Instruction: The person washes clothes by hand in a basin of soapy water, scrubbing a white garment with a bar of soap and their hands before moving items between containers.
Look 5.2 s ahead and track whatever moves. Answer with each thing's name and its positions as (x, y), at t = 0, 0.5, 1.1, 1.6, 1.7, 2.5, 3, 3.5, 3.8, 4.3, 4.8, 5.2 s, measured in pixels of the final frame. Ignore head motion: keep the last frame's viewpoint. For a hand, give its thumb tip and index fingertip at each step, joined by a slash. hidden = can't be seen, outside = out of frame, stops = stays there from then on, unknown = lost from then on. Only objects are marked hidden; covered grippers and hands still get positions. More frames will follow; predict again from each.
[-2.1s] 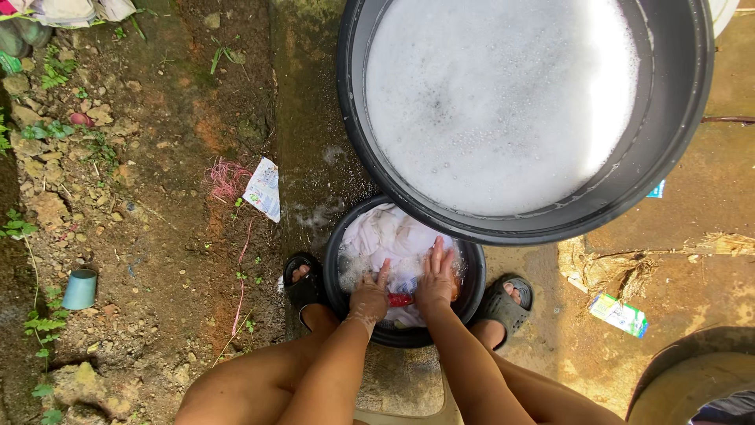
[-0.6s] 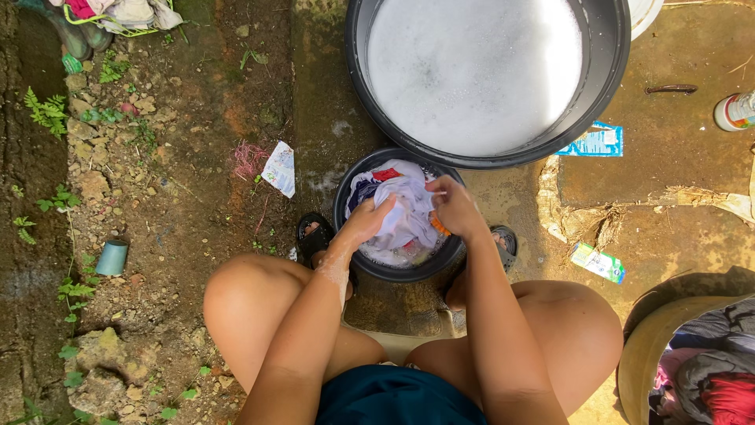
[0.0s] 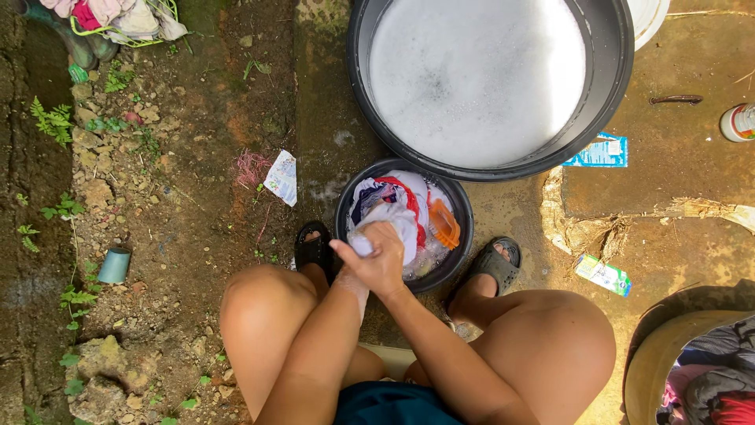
white shirt with red and blue print: (390, 220) (387, 216) (390, 223) (391, 224) (392, 218) (391, 212) (394, 213) (395, 211) (386, 201) (397, 208) (377, 204) (389, 198)
left hand: (386, 197)/(397, 201) (374, 225)/(363, 214) (371, 257)/(384, 228) (389, 243)/(383, 242) (381, 239)/(381, 229) (407, 220)/(413, 222) (381, 195)/(368, 195) (387, 207)/(386, 201) (329, 164)/(345, 170) (370, 182)/(372, 194) (316, 166)/(337, 173) (383, 191)/(402, 194)
right hand: (349, 239)/(363, 236) (398, 226)/(407, 222) (390, 269)/(398, 258) (394, 263)/(400, 261) (395, 251)/(403, 249) (419, 186)/(415, 194) (414, 191)/(421, 188) (411, 192)/(414, 196) (416, 195)/(423, 195) (425, 171)/(437, 184) (415, 195)/(417, 187) (367, 202)/(385, 213)

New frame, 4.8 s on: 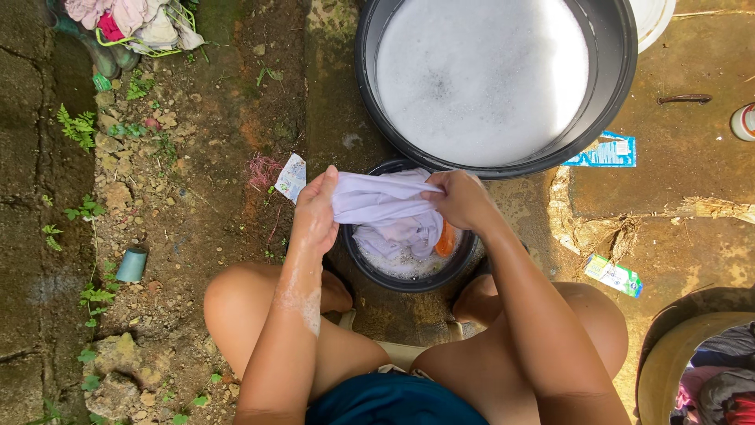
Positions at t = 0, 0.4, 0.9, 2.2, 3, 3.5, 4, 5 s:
white shirt with red and blue print: (387, 205) (400, 201) (395, 210) (399, 213) (376, 198) (420, 209) (409, 206) (398, 217)
left hand: (329, 167)/(350, 175) (393, 195)/(412, 199) (364, 187)/(384, 203) (405, 227)/(390, 169) (396, 197)/(406, 201) (423, 213)/(416, 203) (418, 185)/(416, 198) (372, 197)/(372, 208)
right hand: (425, 197)/(427, 190) (378, 203)/(395, 214) (426, 153)/(426, 181) (404, 206)/(408, 213) (388, 182)/(403, 204) (459, 123)/(475, 163) (425, 212)/(428, 198) (413, 201)/(426, 202)

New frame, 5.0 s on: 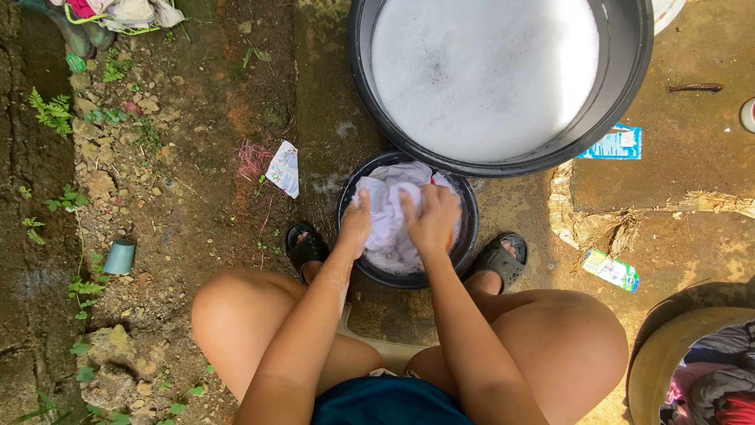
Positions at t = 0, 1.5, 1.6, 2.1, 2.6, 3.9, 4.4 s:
white shirt with red and blue print: (390, 215) (394, 199) (384, 209) (393, 199) (397, 222) (390, 193) (392, 188)
left hand: (363, 194)/(364, 203) (383, 191)/(397, 176) (359, 177)/(385, 175) (385, 193)/(392, 204) (388, 215)/(384, 215) (336, 170)/(390, 180) (361, 223)/(378, 170)
right hand: (406, 200)/(419, 200) (422, 211)/(434, 196) (403, 220)/(422, 201) (389, 213)/(391, 217) (421, 207)/(422, 193) (473, 149)/(462, 169) (415, 205)/(421, 187)

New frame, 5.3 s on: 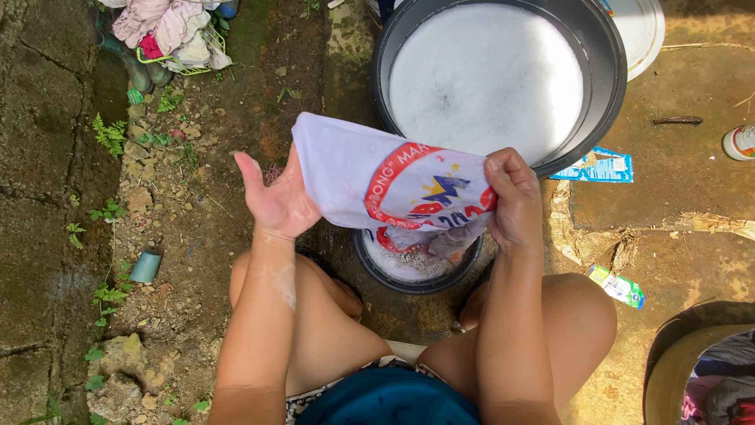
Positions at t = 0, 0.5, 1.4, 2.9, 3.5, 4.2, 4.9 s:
white shirt with red and blue print: (395, 187) (394, 211) (414, 222) (408, 225) (391, 224) (394, 221) (400, 229)
left hand: (249, 157)/(326, 134) (314, 168)/(396, 172) (363, 206)/(387, 217) (383, 191)/(423, 207) (335, 189)/(384, 198) (381, 201)/(384, 207) (377, 202)/(386, 206)
right hand: (491, 162)/(493, 170) (427, 220)/(434, 212) (489, 213)/(488, 219) (435, 199)/(432, 218) (408, 230)/(403, 223) (418, 230)/(425, 220) (431, 249)/(451, 242)

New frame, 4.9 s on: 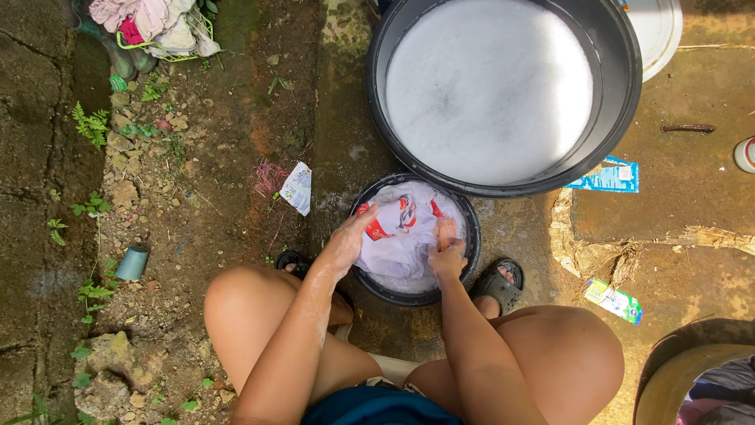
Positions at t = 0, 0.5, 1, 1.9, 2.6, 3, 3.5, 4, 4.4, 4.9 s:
white shirt with red and blue print: (396, 234) (396, 230) (401, 239) (397, 241) (397, 237) (383, 222) (392, 237) (372, 227) (398, 232) (405, 221)
orange scrub brush: (446, 233) (437, 237) (432, 213) (434, 209) (423, 208) (402, 222) (437, 230) (456, 234) stops
left hand: (373, 205)/(383, 207) (371, 205)/(391, 212) (390, 222)/(404, 226) (381, 228)/(400, 230) (388, 231)/(407, 231) (375, 229)/(398, 224) (372, 228)/(396, 226) (316, 191)/(374, 190) (407, 229)/(412, 238) (398, 240)/(372, 239)
right hand: (429, 246)/(451, 239) (424, 241)/(438, 236) (441, 197)/(435, 213) (441, 199)/(439, 219) (434, 203)/(435, 228) (393, 229)/(397, 249) (437, 198)/(437, 215) (394, 237)/(404, 225) (424, 210)/(422, 225) (418, 257)/(429, 258)

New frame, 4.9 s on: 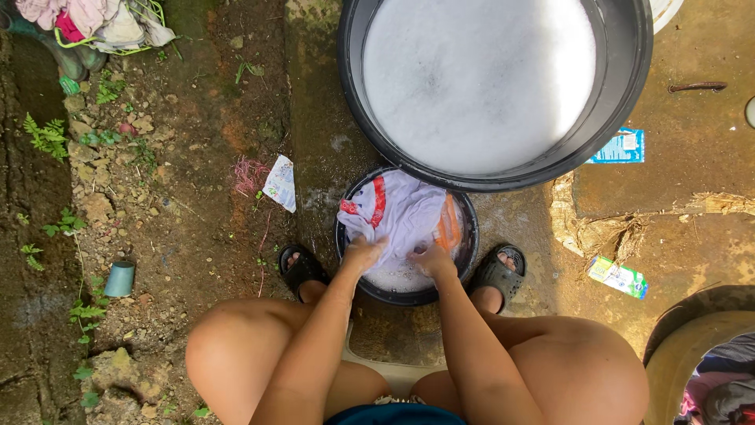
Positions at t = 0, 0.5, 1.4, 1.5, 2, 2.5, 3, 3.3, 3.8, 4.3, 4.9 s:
white shirt with red and blue print: (393, 215) (390, 240) (375, 226) (402, 234) (382, 242) (395, 245) (399, 245) (390, 221) (407, 227) (394, 232) (402, 227)
left hand: (387, 237)/(360, 236) (382, 305)/(377, 298) (374, 215)/(388, 201) (395, 217)/(397, 203) (376, 226)/(365, 196) (386, 233)/(397, 211) (397, 228)/(404, 213) (377, 211)/(396, 210) (368, 226)/(364, 220) (388, 220)/(398, 213) (378, 228)/(368, 216)
right hand: (409, 253)/(421, 251) (410, 273)/(420, 272) (372, 258)/(387, 233) (343, 261)/(369, 253) (380, 233)/(393, 221) (426, 235)/(408, 215) (432, 218)/(406, 201) (418, 219)/(417, 215) (423, 198)/(439, 198) (408, 202)/(408, 216) (486, 174)/(470, 204)

